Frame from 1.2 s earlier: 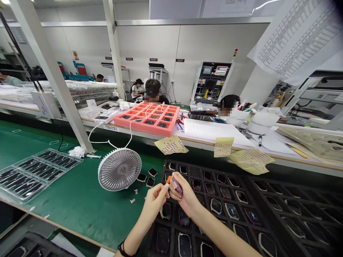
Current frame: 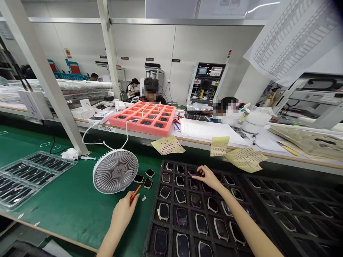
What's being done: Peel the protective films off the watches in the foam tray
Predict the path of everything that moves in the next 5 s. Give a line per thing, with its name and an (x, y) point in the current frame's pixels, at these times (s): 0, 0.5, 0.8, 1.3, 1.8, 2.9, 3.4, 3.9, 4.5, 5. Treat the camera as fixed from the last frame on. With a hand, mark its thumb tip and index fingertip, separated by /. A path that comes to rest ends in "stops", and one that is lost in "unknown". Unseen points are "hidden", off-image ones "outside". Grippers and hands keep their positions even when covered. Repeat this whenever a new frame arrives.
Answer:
orange pry tool: (135, 194) (138, 195) (140, 197) (139, 197) (143, 197) (178, 191) (177, 192) (170, 184) (149, 185) (156, 189)
purple smartwatch: (205, 174) (205, 174) (205, 174) (205, 174) (203, 172) (184, 188) (183, 190) (181, 189) (208, 168) (206, 171)
left hand: (138, 194)/(135, 201) (141, 196)/(140, 202) (143, 196)/(140, 204) (142, 197)/(139, 206) (145, 196)/(146, 201) (176, 194)/(177, 207) (176, 194)/(177, 208) (175, 188)/(173, 199) (156, 187)/(150, 197) (161, 192)/(156, 202)
right hand: (194, 174)/(199, 173) (202, 167)/(208, 173) (198, 171)/(203, 173) (200, 167)/(205, 173) (203, 169)/(205, 171) (177, 176)/(176, 175) (177, 178)/(175, 178) (176, 177)/(175, 176) (206, 162)/(204, 158) (201, 171)/(200, 166)

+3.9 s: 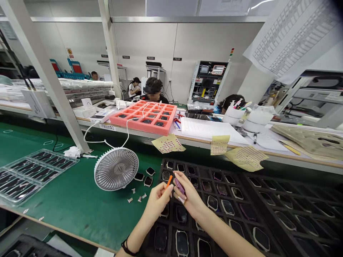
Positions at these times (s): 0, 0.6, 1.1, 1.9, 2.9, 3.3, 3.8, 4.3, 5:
orange pry tool: (169, 182) (149, 182) (155, 186) (153, 189) (142, 190) (185, 189) (185, 188) (184, 190) (178, 193)
purple smartwatch: (179, 186) (206, 166) (204, 170) (206, 172) stops
purple smartwatch: (218, 176) hidden hidden hidden (217, 171) (194, 181) (191, 184) (189, 186) (182, 190)
left hand: (174, 185)/(172, 196) (155, 185)/(150, 195) (160, 189)/(155, 199) (159, 190)/(154, 200) (146, 191)/(147, 195) (181, 192)/(185, 202) (183, 191)/(186, 203) (182, 192)/(185, 205) (184, 192)/(179, 201)
right hand: (176, 175)/(174, 174) (206, 160)/(204, 157) (201, 169)/(199, 164) (201, 166)/(202, 160) (216, 169)/(217, 161) (191, 170)/(189, 165) (187, 171)/(185, 168) (184, 175)/(183, 173) (178, 178)/(178, 177)

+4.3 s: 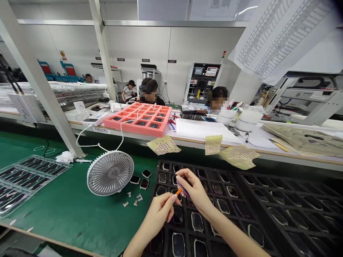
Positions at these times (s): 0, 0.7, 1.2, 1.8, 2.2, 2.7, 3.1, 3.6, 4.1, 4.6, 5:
orange pry tool: (178, 192) (172, 195) (139, 197) (135, 198) (134, 197) (181, 193) (179, 194) (167, 194) (132, 193) stops
purple smartwatch: (183, 188) (177, 192) (213, 169) (213, 174) stops
silver smartwatch: (225, 178) (225, 178) (223, 175) (223, 172) (222, 171) (185, 189) (183, 191) (177, 194) (223, 172) (224, 176) (224, 176)
silver smartwatch: (232, 191) (232, 191) (232, 191) (232, 191) (232, 191) (232, 191) (232, 191) (232, 191) (232, 191) (230, 187) (229, 184)
left hand: (177, 194)/(180, 206) (178, 193)/(174, 203) (146, 196)/(140, 207) (137, 198)/(136, 206) (137, 197)/(135, 201) (179, 195)/(180, 208) (179, 196)/(180, 209) (174, 193)/(171, 204) (139, 191)/(133, 204) (141, 193)/(136, 204) (138, 194)/(136, 203)
right hand: (178, 176)/(177, 175) (172, 180)/(172, 178) (209, 164)/(209, 166) (222, 173)/(224, 167) (219, 171)/(218, 164) (181, 177)/(182, 183) (178, 179)/(180, 186) (173, 183)/(174, 187) (221, 167)/(222, 169) (228, 179)/(226, 178) (225, 183)/(230, 182)

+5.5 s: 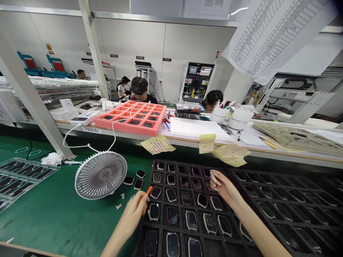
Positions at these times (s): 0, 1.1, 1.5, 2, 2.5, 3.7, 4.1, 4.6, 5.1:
orange pry tool: (149, 191) (184, 196) (171, 197) (128, 200) (133, 198) (181, 194) stops
silver smartwatch: (215, 178) (190, 196) (180, 199) (226, 182) hidden (227, 189) stops
purple smartwatch: (210, 186) (210, 186) (210, 186) (210, 186) (211, 185) (186, 190) (185, 191) (184, 191) (184, 195)
left hand: (148, 195)/(148, 204) (182, 196)/(182, 211) (179, 195)/(176, 207) (131, 199)/(130, 206) (138, 198)/(135, 207) (180, 194)/(180, 209) (178, 195)/(178, 210) stops
right hand: (213, 174)/(210, 173) (182, 183)/(184, 188) (176, 188)/(175, 188) (222, 177)/(222, 179) (212, 184)/(211, 182) (183, 179)/(180, 183) (180, 179)/(180, 185) (180, 179)/(181, 185) (180, 182)/(183, 191)

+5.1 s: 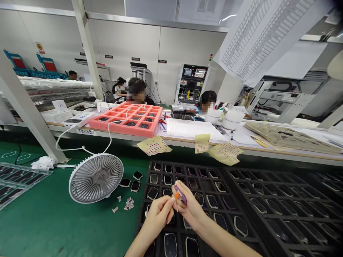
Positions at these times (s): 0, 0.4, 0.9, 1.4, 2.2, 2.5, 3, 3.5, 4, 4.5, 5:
orange pry tool: (176, 196) (168, 197) (125, 200) (135, 197) (174, 195) (174, 195) (174, 197) (173, 196) (163, 192) (126, 199) (137, 199)
purple smartwatch: (181, 194) (178, 197) (206, 181) (206, 183) (207, 186) stops
purple smartwatch: (193, 183) (193, 183) (193, 183) (192, 180) (177, 193) (177, 192) (177, 194) (178, 196) (172, 195) (194, 180) (195, 181)
left hand: (175, 196)/(176, 211) (176, 195)/(174, 205) (128, 200)/(126, 206) (139, 195)/(141, 196) (172, 197)/(174, 211) (172, 197)/(173, 212) (173, 198)/(173, 212) (172, 197)/(174, 209) (166, 193)/(161, 205) (129, 198)/(128, 205) (141, 197)/(141, 203)
right hand: (176, 182)/(179, 191) (174, 187)/(173, 189) (204, 178)/(204, 179) (189, 183)/(188, 177) (173, 181)/(173, 187) (172, 181)/(173, 188) (172, 182)/(174, 189) (173, 182)/(174, 187) (173, 185)/(171, 181) (192, 178)/(190, 178) (178, 181)/(177, 176)

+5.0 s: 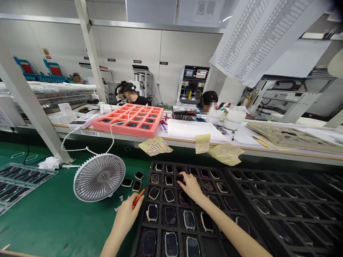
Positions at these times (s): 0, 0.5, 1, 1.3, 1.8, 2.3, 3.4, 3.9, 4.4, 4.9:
orange pry tool: (138, 198) (150, 194) (166, 193) (167, 195) (168, 196) (158, 191) (137, 197) (157, 193) (164, 187) (163, 186)
purple smartwatch: (181, 178) (178, 180) (171, 190) (170, 192) (171, 193) (164, 193) hidden (184, 183) stops
left hand: (143, 196)/(142, 202) (151, 196)/(153, 204) (165, 196)/(167, 211) (165, 197)/(169, 211) (166, 197)/(168, 212) (164, 192)/(160, 203) (140, 196)/(138, 204) (155, 193)/(156, 202) (163, 189)/(163, 201) (163, 189)/(164, 200)
right hand: (180, 181)/(179, 177) (175, 176)/(174, 175) (166, 180)/(168, 186) (165, 181)/(167, 187) (165, 183)/(167, 187) (162, 186)/(161, 185) (167, 181)/(167, 175) (162, 176)/(162, 173) (163, 175)/(163, 180) (162, 175)/(163, 183)

